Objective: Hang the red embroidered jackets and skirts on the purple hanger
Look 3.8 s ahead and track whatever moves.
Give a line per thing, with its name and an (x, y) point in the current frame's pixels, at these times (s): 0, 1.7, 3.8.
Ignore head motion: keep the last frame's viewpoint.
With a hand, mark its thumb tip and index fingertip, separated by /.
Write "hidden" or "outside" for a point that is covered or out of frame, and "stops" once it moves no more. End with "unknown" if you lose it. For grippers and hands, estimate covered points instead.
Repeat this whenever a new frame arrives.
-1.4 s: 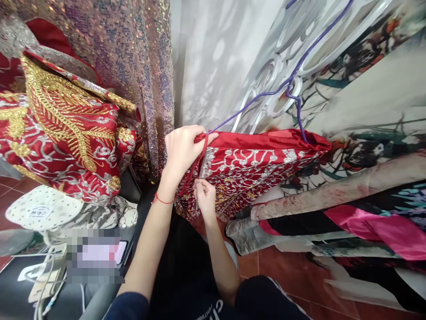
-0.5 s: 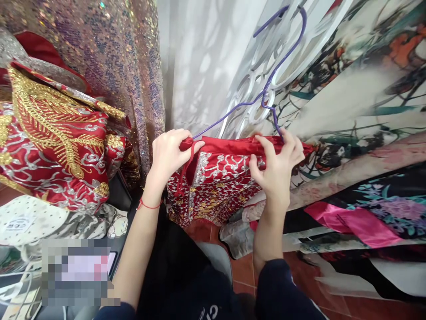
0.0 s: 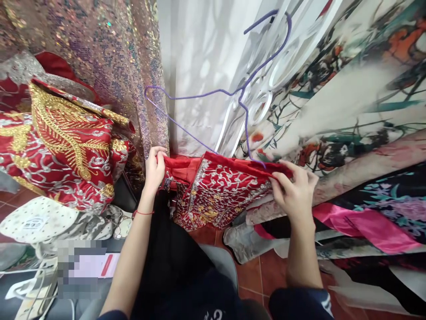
red embroidered skirt: (216, 187) (180, 214) outside
left hand: (159, 151)/(163, 150) (177, 175)/(184, 168) unknown
right hand: (271, 178)/(270, 176) (188, 229)/(182, 211) (59, 192)/(5, 125)

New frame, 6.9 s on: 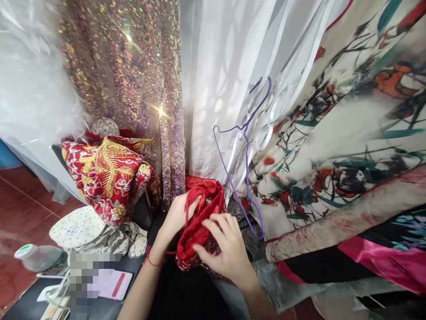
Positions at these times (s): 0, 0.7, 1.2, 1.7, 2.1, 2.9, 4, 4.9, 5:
red embroidered skirt: (200, 222) (224, 216) (241, 218) (252, 214) (254, 212) (252, 203) (241, 206) (233, 203) (232, 203)
purple wire hanger: (243, 132) (243, 132) (243, 132) (243, 132) (243, 132) (250, 123) (250, 121) (249, 116) (249, 116)
left hand: (201, 199)/(201, 205) (213, 165)/(219, 166) (215, 167)/(216, 163) (216, 170)/(211, 169) (216, 173)/(212, 172) (218, 175)/(218, 174) (210, 217)/(203, 223) (181, 163)/(183, 165) (181, 160)/(183, 162)
right hand: (194, 244)/(202, 225) (241, 258)/(240, 270) (289, 254)/(277, 258) (304, 238)/(295, 237) (322, 225)/(307, 221) (300, 184)/(292, 188) (278, 186)/(275, 187) (263, 180)/(264, 170) (262, 180)/(262, 171)

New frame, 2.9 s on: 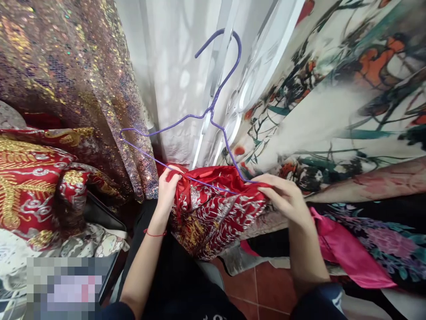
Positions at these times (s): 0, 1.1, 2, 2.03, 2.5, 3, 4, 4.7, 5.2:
red embroidered skirt: (214, 209) (203, 213) (194, 211) (193, 211) (197, 218) (204, 221) (207, 214) (203, 218) (198, 204)
purple wire hanger: (210, 116) (211, 111) (209, 106) (209, 105) (216, 115) (211, 116) (213, 117) (218, 120) (217, 120)
left hand: (181, 176)/(180, 174) (169, 230)/(161, 237) (133, 165)/(137, 167) (133, 162)/(135, 163) (101, 141)/(136, 148) (134, 151)/(143, 167) (144, 159)/(152, 165) (129, 190)/(128, 192) unknown
right hand: (262, 188)/(254, 190) (241, 187)/(238, 189) (225, 185)/(227, 173) (224, 185)/(225, 174) (240, 185)/(239, 189) (255, 190)/(252, 195) (230, 150)/(238, 171) (234, 154)/(228, 154) (235, 152)/(231, 153)

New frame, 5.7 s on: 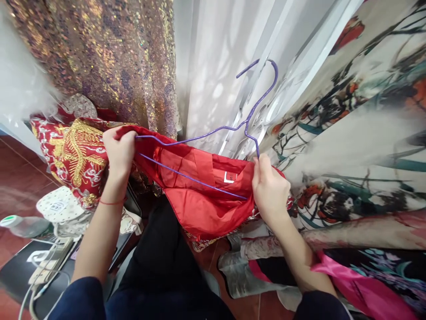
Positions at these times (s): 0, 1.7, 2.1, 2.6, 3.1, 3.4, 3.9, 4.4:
red embroidered skirt: (206, 194) (209, 204) (210, 207) (207, 202) (207, 195) (210, 197) (220, 196) (220, 191)
right hand: (254, 162)/(254, 160) (247, 166)/(241, 166) (246, 166)/(241, 168) (248, 167)/(244, 166) (255, 169)/(251, 169) (256, 171)/(253, 170) (262, 169)/(262, 162) (282, 207)/(267, 192)

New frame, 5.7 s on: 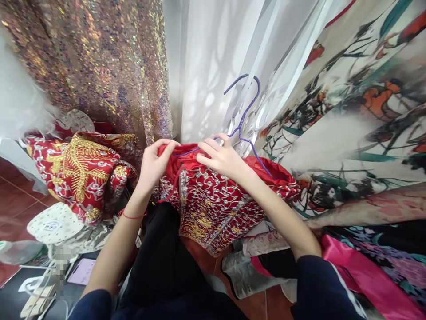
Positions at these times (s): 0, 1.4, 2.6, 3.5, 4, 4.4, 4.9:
red embroidered skirt: (220, 197) (215, 196) (219, 188) (220, 194) (215, 197) (222, 194) (222, 194)
left hand: (178, 145)/(180, 147) (178, 156)/(177, 139) (186, 159)/(173, 150) (184, 170)/(172, 159) (166, 191)/(153, 180) (177, 207)/(178, 209) (182, 205)/(185, 206)
right hand: (203, 153)/(198, 157) (190, 151)/(185, 147) (195, 179)/(188, 184) (183, 196)/(182, 198) (180, 199)/(180, 206) (176, 204)/(178, 208) (179, 195)/(179, 196)

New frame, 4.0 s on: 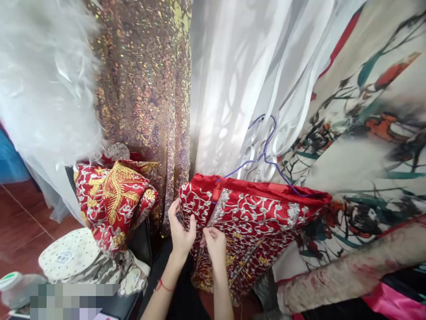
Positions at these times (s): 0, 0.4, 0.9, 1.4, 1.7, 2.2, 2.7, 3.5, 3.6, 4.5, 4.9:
left hand: (191, 215)/(179, 202) (198, 237)/(199, 239) (203, 235)/(207, 237) (203, 238)/(200, 247) (197, 210)/(194, 211) (199, 174)/(200, 175) (188, 177)/(191, 176) (206, 210)/(205, 212) (199, 218)/(199, 217) (181, 236)/(188, 245) (197, 251)/(199, 268)
right hand: (203, 226)/(203, 236) (200, 231)/(201, 238) (206, 219)/(203, 221) (211, 187)/(211, 193) (241, 199)/(238, 204) (339, 212)/(327, 207) (311, 184)/(307, 186) (289, 219)/(291, 212) (255, 223)/(251, 221) (210, 220)/(211, 222) (208, 227)/(208, 223)

